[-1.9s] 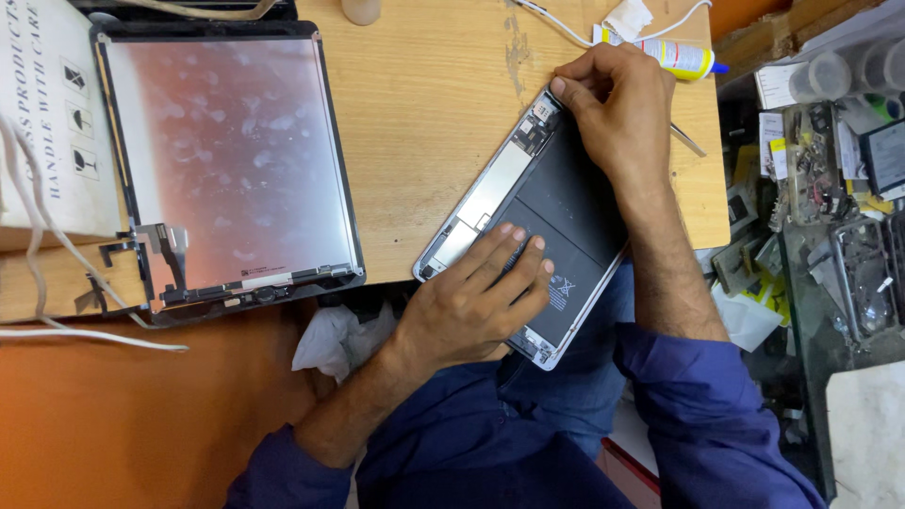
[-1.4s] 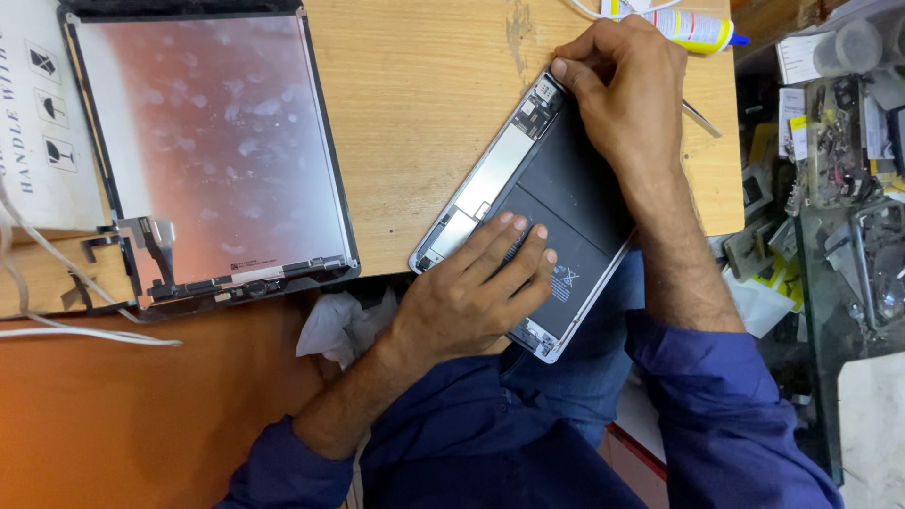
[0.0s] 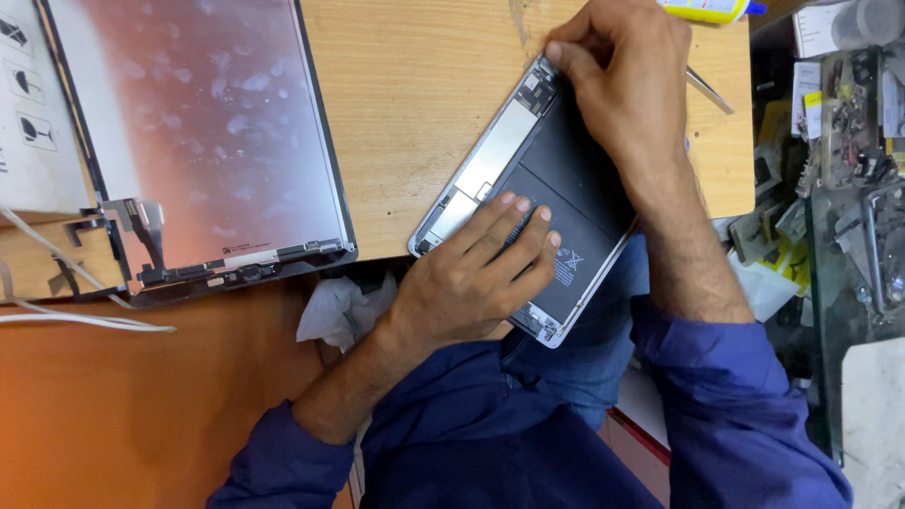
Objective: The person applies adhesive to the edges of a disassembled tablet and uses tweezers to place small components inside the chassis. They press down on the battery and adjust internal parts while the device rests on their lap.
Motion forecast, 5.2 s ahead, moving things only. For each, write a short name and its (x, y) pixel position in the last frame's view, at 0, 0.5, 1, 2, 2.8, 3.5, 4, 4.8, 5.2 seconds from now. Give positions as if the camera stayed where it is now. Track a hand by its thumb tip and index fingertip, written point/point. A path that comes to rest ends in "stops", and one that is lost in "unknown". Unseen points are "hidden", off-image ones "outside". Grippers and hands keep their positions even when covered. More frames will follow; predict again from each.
open tablet chassis with black battery: (549, 180) (548, 183) (548, 184) (535, 184) (528, 187) (537, 160) (521, 177) (539, 160) (540, 159)
small dark razor blade: hidden hidden hidden hidden hidden hidden (432, 190) (395, 231) hidden
left hand: (534, 270)/(543, 244) (526, 275)/(543, 242) (527, 271)/(542, 242) (523, 284)/(529, 241) (524, 296)/(521, 254) (536, 316)/(535, 287) (526, 303)/(519, 261) (540, 316)/(545, 292) (541, 312)/(546, 291)
right hand: (559, 45)/(562, 37) (548, 64)/(555, 60) (528, 84)/(536, 67) (480, 139)/(493, 124) (468, 161)/(478, 151) (422, 207)/(428, 196) (434, 185)/(442, 175) (398, 237)/(417, 222) (399, 237)/(418, 224)

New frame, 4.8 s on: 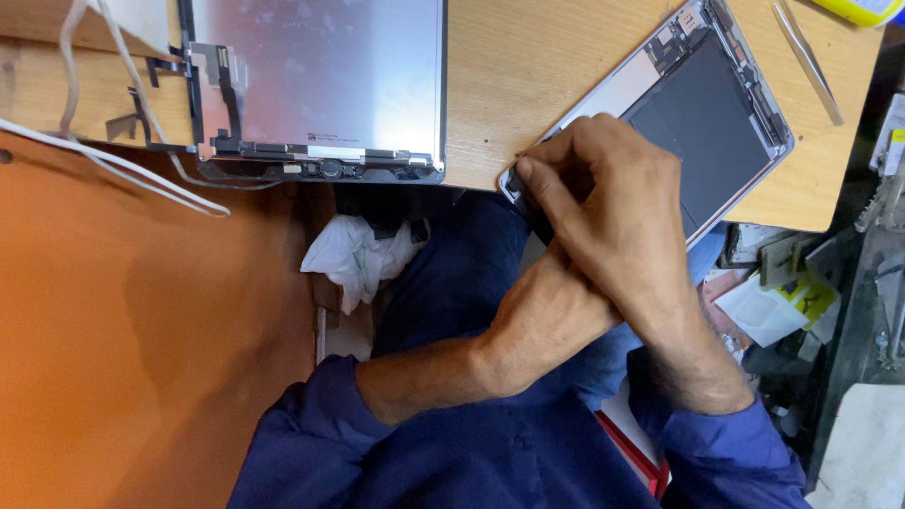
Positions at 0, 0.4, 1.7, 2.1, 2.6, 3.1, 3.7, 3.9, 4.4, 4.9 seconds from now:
open tablet chassis with black battery: (653, 139) (656, 138) (681, 165) (667, 161) (667, 156) (666, 158) (657, 162) (657, 169) (652, 160) (653, 157)
small dark razor blade: (518, 164) hidden (738, 7) (719, 15) hidden hidden hidden hidden hidden hidden
left hand: (605, 297)/(614, 275) (608, 294)/(616, 274) (622, 265)/(660, 219) (617, 267)/(655, 218) (618, 267)/(656, 215) (619, 270)/(653, 217) (617, 266)/(640, 213) (613, 271)/(633, 222) (609, 279)/(618, 237) (605, 281)/(610, 259)
right hand: (520, 171)/(544, 160) (520, 171)/(543, 163) outside (733, 3)/outside (720, 10)/outside (687, 39)/(703, 22) (617, 94)/(636, 83) (604, 101)/(630, 87) (562, 142)/(583, 127) (538, 163)/(552, 147)

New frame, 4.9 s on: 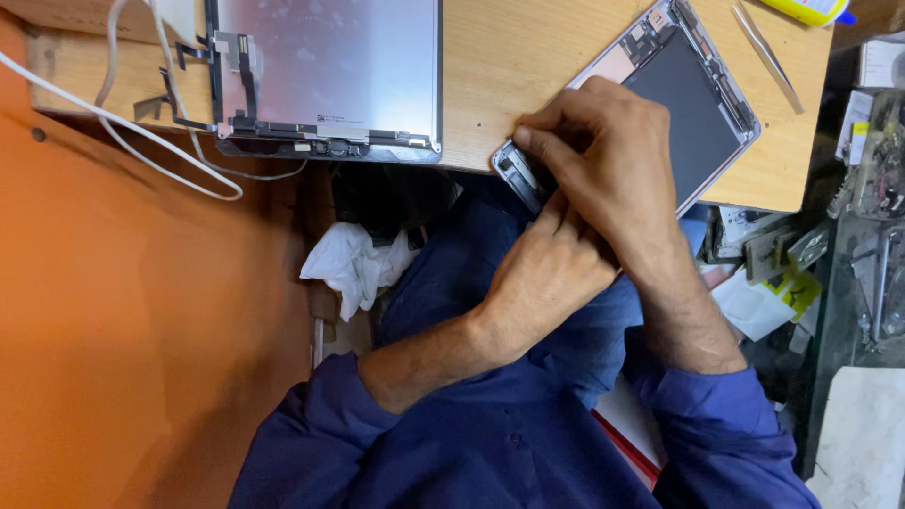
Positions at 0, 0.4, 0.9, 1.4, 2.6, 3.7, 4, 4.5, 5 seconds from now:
open tablet chassis with black battery: (629, 139) (628, 143) (629, 127) (622, 137) (667, 168) (685, 174) (665, 168) (669, 166) (646, 149)
small dark razor blade: hidden (524, 143) (495, 148) (605, 145) (740, 257) (811, 235) (809, 121) hidden hidden
left hand: (594, 259)/(598, 238) (597, 255)/(599, 230) (586, 261)/(589, 250) (596, 239)/(616, 186) (616, 274)/(644, 203) (643, 264)/(683, 196) (638, 265)/(670, 208) (645, 232)/(661, 192) (628, 228)/(663, 183)
right hand: (523, 141)/(535, 126) (527, 138)/(536, 126) (501, 154)/(519, 138) (621, 125)/(626, 114) (754, 255)/(766, 239) (814, 238)/(838, 227) (812, 127)/(830, 112) outside unknown

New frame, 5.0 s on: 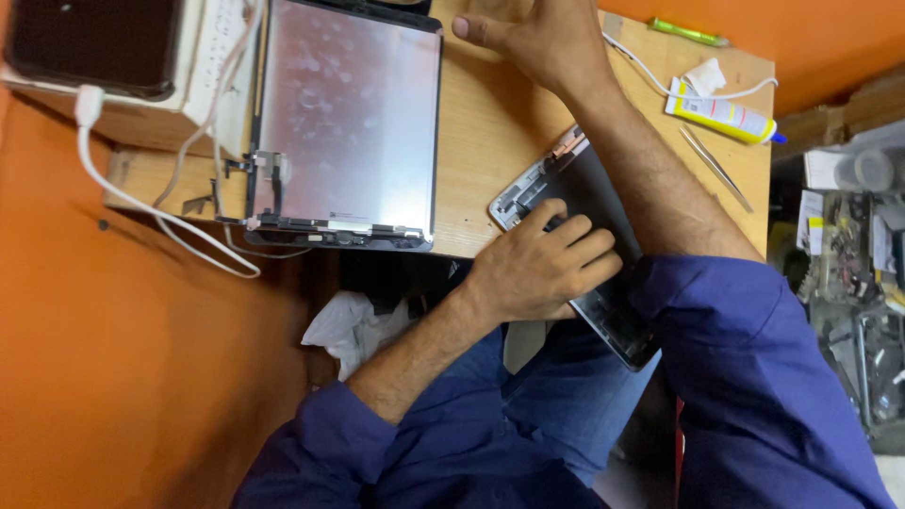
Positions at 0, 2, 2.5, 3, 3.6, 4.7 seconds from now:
open tablet chassis with black battery: (594, 233) (614, 224) stops
small dark razor blade: hidden (766, 225) (766, 225) (762, 225) (755, 298) (682, 366)
blue cleaning cloth: hidden hidden (686, 496) (551, 429) (572, 391) (550, 385)
left hand: (583, 302)/(606, 264) (523, 387)/(530, 379) outside/(692, 492) (544, 398)/(546, 406) (535, 370)/(572, 347) (534, 362)/(531, 354)

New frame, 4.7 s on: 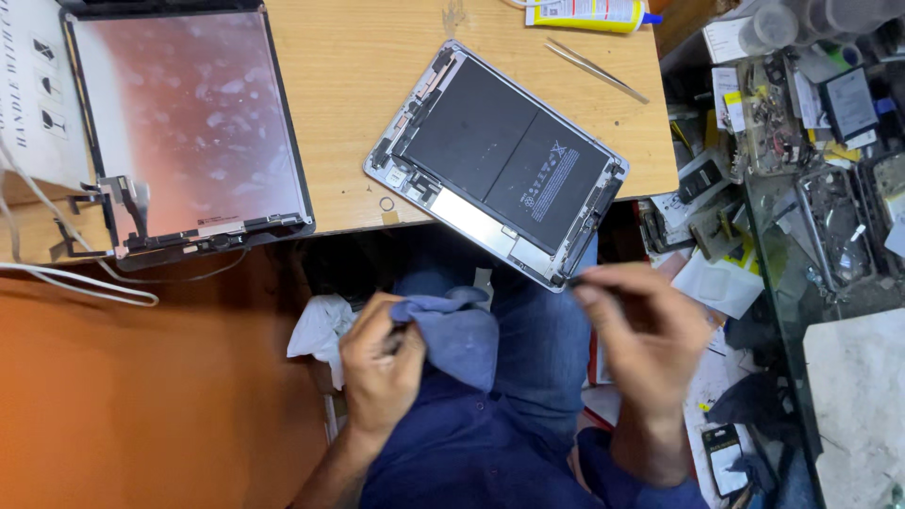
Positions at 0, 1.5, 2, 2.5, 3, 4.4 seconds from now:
translucent squeeze bottle with nozzle: hidden outside (491, 124) (447, 143) (432, 137) (419, 131)
left hand: (433, 319)/(432, 312) (433, 297)/(434, 296) stops
right hand: (581, 286)/(593, 271) outside (476, 157)/(460, 102) (440, 172)/(412, 121) (431, 159)/(393, 116) (413, 152)/(389, 103)

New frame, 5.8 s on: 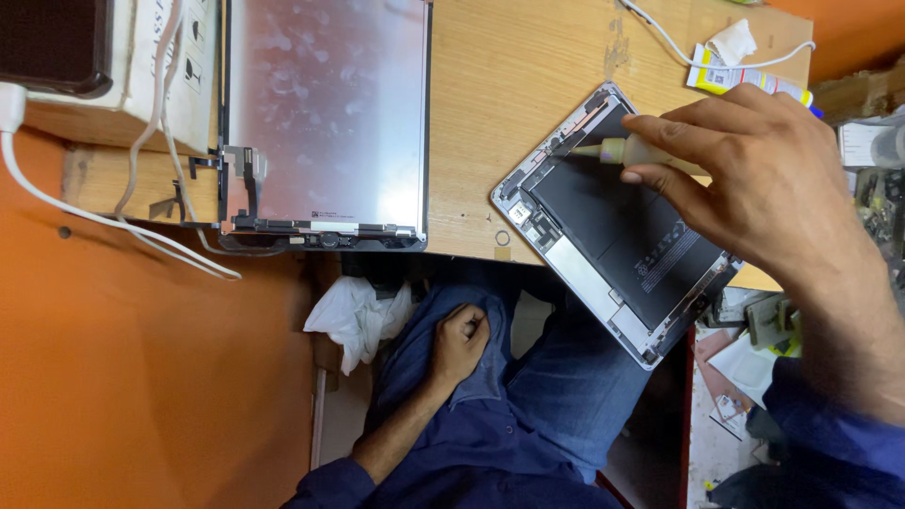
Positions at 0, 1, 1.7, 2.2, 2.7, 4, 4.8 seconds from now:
small dark razor blade: hidden hidden (734, 176) (734, 176) (734, 176) (761, 190) (637, 112)
blue cleaning cloth: (484, 368) (485, 370) (481, 367) (486, 364) (485, 368) (487, 402) (609, 402)
translucent squeeze bottle with nozzle: (639, 151) (684, 123) (702, 102) (714, 109) (654, 8) outside outside
left hand: (486, 320)/(485, 323) (488, 318)/(487, 322) (485, 316)/(485, 320) (485, 317)/(486, 321) (485, 315)/(485, 322) (513, 335)/(496, 346) (645, 312)/(635, 344)
right hand: (632, 176)/(632, 121) (677, 148)/(690, 93) (694, 121)/(725, 80) (710, 130)/(732, 81) (650, 39)/outside (749, 200)/(760, 183) (647, 92)/(653, 74)

